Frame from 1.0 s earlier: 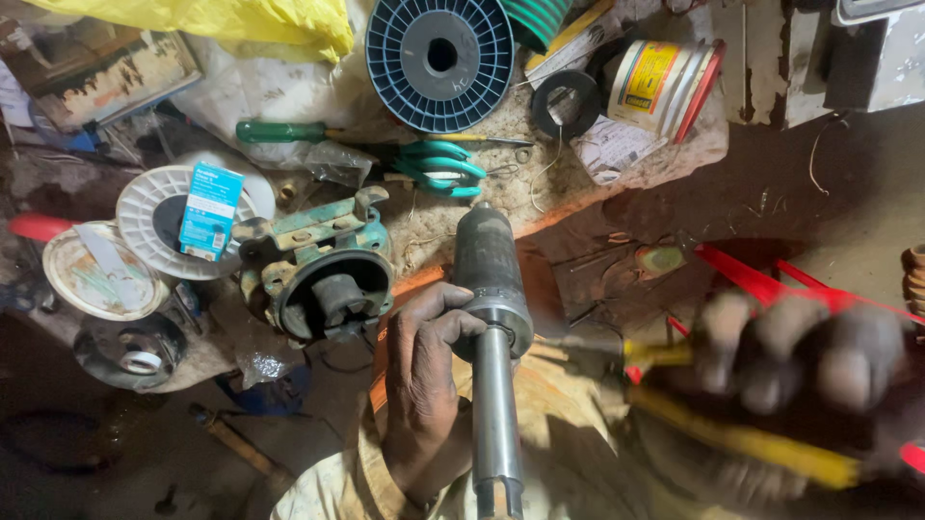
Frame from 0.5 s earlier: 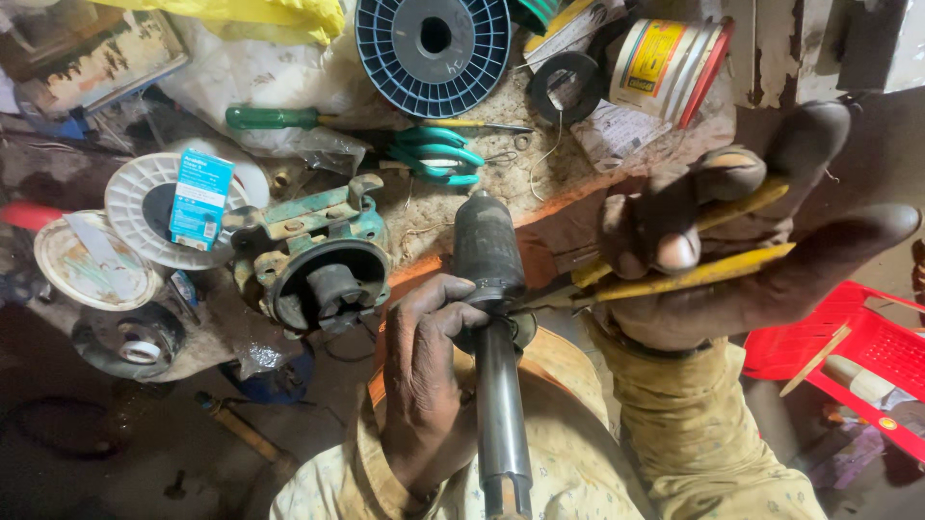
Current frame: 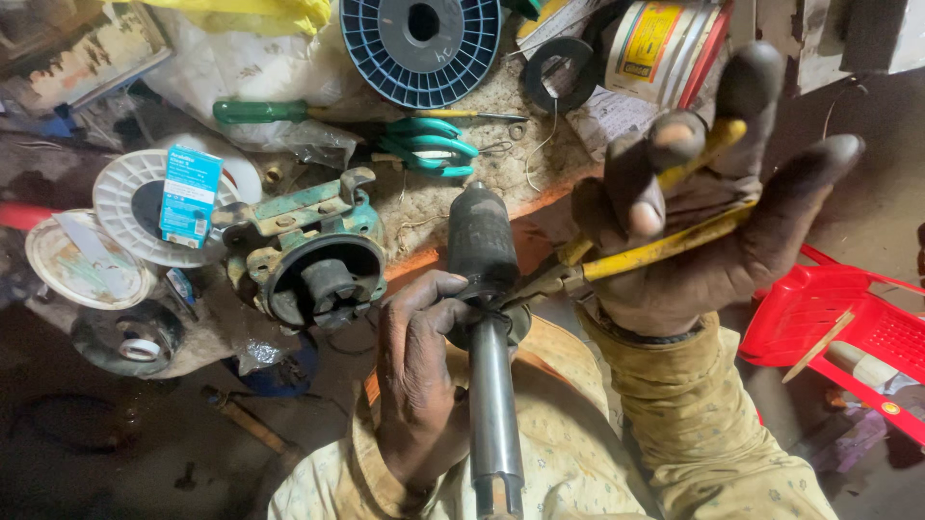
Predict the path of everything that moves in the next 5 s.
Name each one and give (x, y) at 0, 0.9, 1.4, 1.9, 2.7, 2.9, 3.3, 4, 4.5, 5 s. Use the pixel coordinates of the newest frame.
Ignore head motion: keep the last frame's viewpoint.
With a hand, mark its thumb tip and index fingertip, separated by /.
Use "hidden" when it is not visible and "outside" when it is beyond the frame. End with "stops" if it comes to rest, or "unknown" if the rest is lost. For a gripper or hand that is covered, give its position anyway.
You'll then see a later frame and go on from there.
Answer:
yellow-handled pliers: (622, 243) (640, 280) (601, 243) (707, 46) (568, 14) stops
long screwdriver with green handle and yellow shaft: (354, 114) (354, 114) (354, 114) (354, 114) (354, 114) (354, 114) (354, 114) (460, 94) (744, 76) (564, 87)
left hand: (515, 348)/(468, 299) (473, 337)/(455, 293) (499, 352)/(459, 308) (493, 343)/(461, 295) (496, 350)/(470, 298) (497, 343)/(466, 295) (456, 321)/(444, 280) (475, 317)/(460, 285) (490, 336)/(460, 299) (502, 342)/(461, 297)
right hand: (860, 157)/(751, 106) (898, 241)/(824, 125) (818, 165)/(717, 82) outside outside (506, 116)/(500, 74) (486, 134)/(471, 87) (574, 186)/(582, 160) (636, 175)/(634, 133) (512, 228)/(510, 177)

